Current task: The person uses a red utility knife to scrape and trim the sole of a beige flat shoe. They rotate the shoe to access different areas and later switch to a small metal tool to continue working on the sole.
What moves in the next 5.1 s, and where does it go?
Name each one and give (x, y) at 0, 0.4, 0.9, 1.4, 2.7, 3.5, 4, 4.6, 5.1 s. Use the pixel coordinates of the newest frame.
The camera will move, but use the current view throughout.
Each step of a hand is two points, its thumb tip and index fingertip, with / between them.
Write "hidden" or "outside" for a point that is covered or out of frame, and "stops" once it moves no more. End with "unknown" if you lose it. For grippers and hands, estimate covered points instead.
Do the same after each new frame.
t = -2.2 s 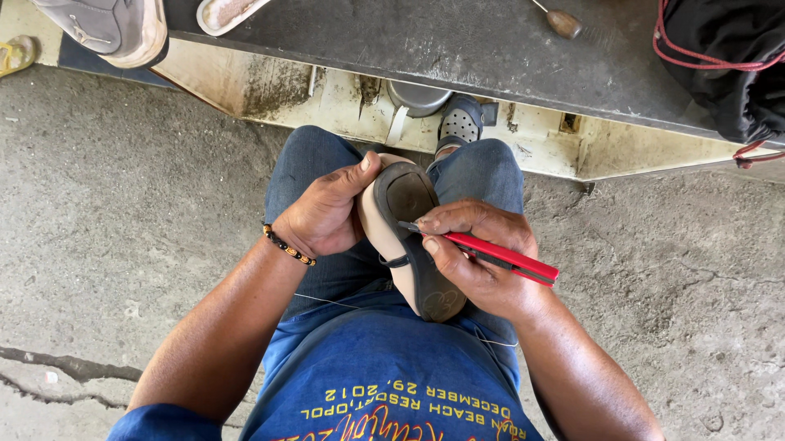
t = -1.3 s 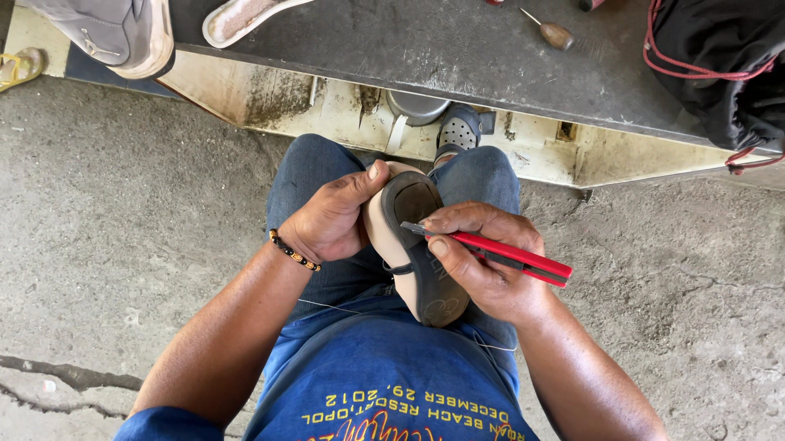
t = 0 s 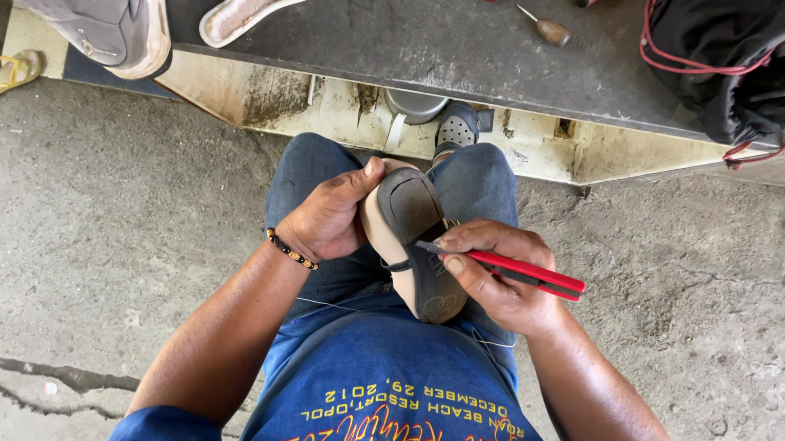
beige flat shoe with black toe and sole: (412, 243) (416, 245) (416, 246) (433, 217) (457, 210) (459, 212) (461, 213) (441, 255) (445, 254)
red utility knife: (507, 267) (499, 254) (496, 262) (594, 258) (541, 298) (539, 310) (554, 318) (587, 265) (453, 60)
left hand: (388, 164)/(418, 185) (399, 169)/(425, 195) (396, 166)/(422, 194) (361, 155)/(412, 162) (458, 249)/(458, 246) (459, 250)/(456, 243) (461, 249)/(458, 244) (460, 295)/(448, 287) (439, 298)/(446, 283)
right hand: (451, 262)/(451, 256) (441, 248)/(441, 236) (437, 252)/(438, 246) (548, 233)/(541, 226) (502, 271)/(503, 262) (510, 283)/(508, 272) (521, 290)/(518, 280) (536, 233)/(535, 211) (443, 68)/(464, 74)

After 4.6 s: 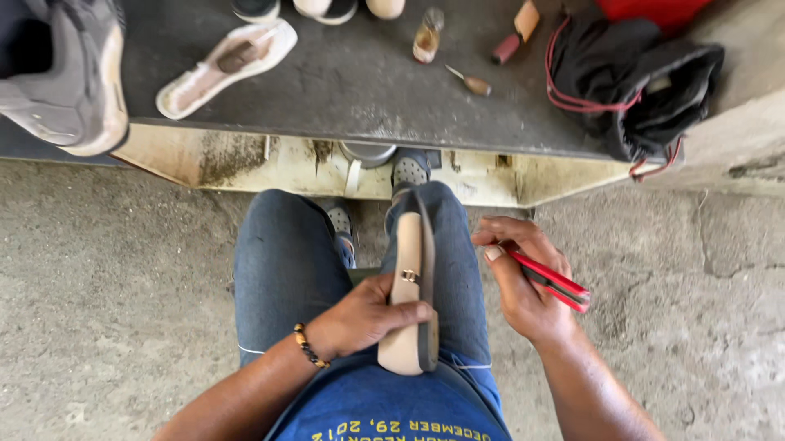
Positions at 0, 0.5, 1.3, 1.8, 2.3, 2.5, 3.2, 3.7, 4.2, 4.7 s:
beige flat shoe with black toe and sole: (411, 284) (415, 282) (420, 266) (431, 258) (427, 256) (426, 255) (422, 275) (437, 275) stops
red utility knife: (540, 274) (396, 105) (353, 83) (354, 63) stops
small awl with rounded wooden handle: (472, 83) (472, 83) (472, 83) (472, 82) (469, 84) (461, 104) (476, 178) (491, 324) (488, 322) (483, 286)
left hand: (434, 319)/(422, 314) (415, 326)/(419, 310) (404, 311)/(416, 296) (407, 306)/(424, 296) unknown
right hand: (491, 252)/(487, 233) (390, 117)/(408, 120) (343, 91)/(354, 83) (475, 106)/(476, 82) (465, 97)/(466, 81) (452, 117)/(458, 99) (463, 192)/(471, 174) (482, 337)/(475, 322) (477, 333)/(465, 317) (479, 308)/(470, 275)

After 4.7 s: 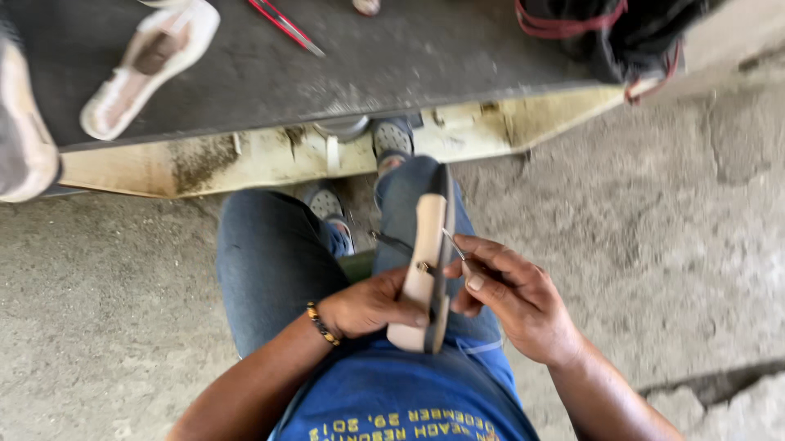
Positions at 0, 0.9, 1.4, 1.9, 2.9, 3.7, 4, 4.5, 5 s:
beige flat shoe with black toe and sole: (427, 260) hidden hidden (439, 266) (422, 249) (414, 249) (413, 249) (419, 249) (432, 253)
small awl with rounded wooden handle: (470, 263) (336, 35) (337, 33) (337, 33) (337, 33) hidden hidden hidden hidden
stitching awl with thick brown handle: (155, 53) (155, 53) (152, 58) (208, 78) (450, 237) (473, 320) (469, 320) (477, 315) (479, 314)
right hand: (469, 287)/(456, 253) (349, 72)/(335, 37) (134, 80)/(150, 61) (201, 105)/(195, 79) (428, 260)/(436, 227) (459, 333)/(446, 300) (455, 327)/(436, 300) (475, 324)/(452, 304) (486, 323)/(452, 311)

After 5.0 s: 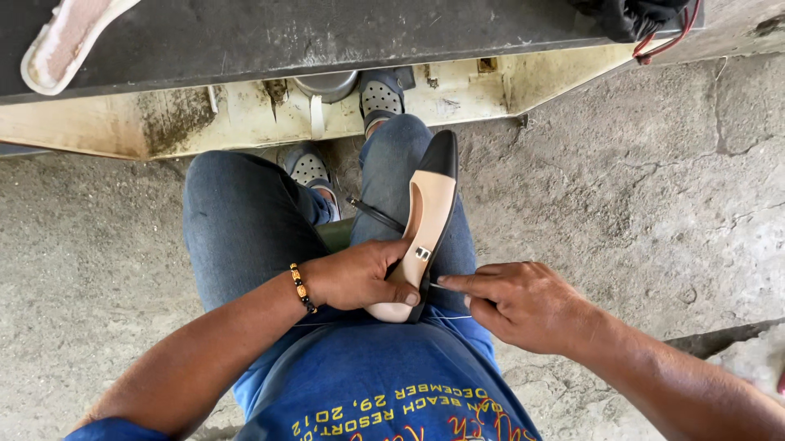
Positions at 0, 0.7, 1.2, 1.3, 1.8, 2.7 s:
beige flat shoe with black toe and sole: (421, 227) (424, 224) (405, 216) (406, 209) (411, 195) (403, 231)
stitching awl with thick brown handle: (469, 293) (457, 286) (470, 261) (476, 257) (484, 243) (463, 279)
white thread: (316, 325) (316, 325) (316, 325) (316, 325) (398, 307) (394, 301)
left hand: (419, 304)/(424, 277) (419, 308)/(426, 281) (394, 272)/(386, 250) (368, 273)/(366, 257) (395, 320)/(384, 322) (399, 267)/(408, 264)
right hand: (475, 302)/(440, 289) (459, 298)/(431, 286) (456, 275)/(442, 264) (458, 269)/(445, 259) (466, 259)/(452, 248) (446, 286)/(446, 288)

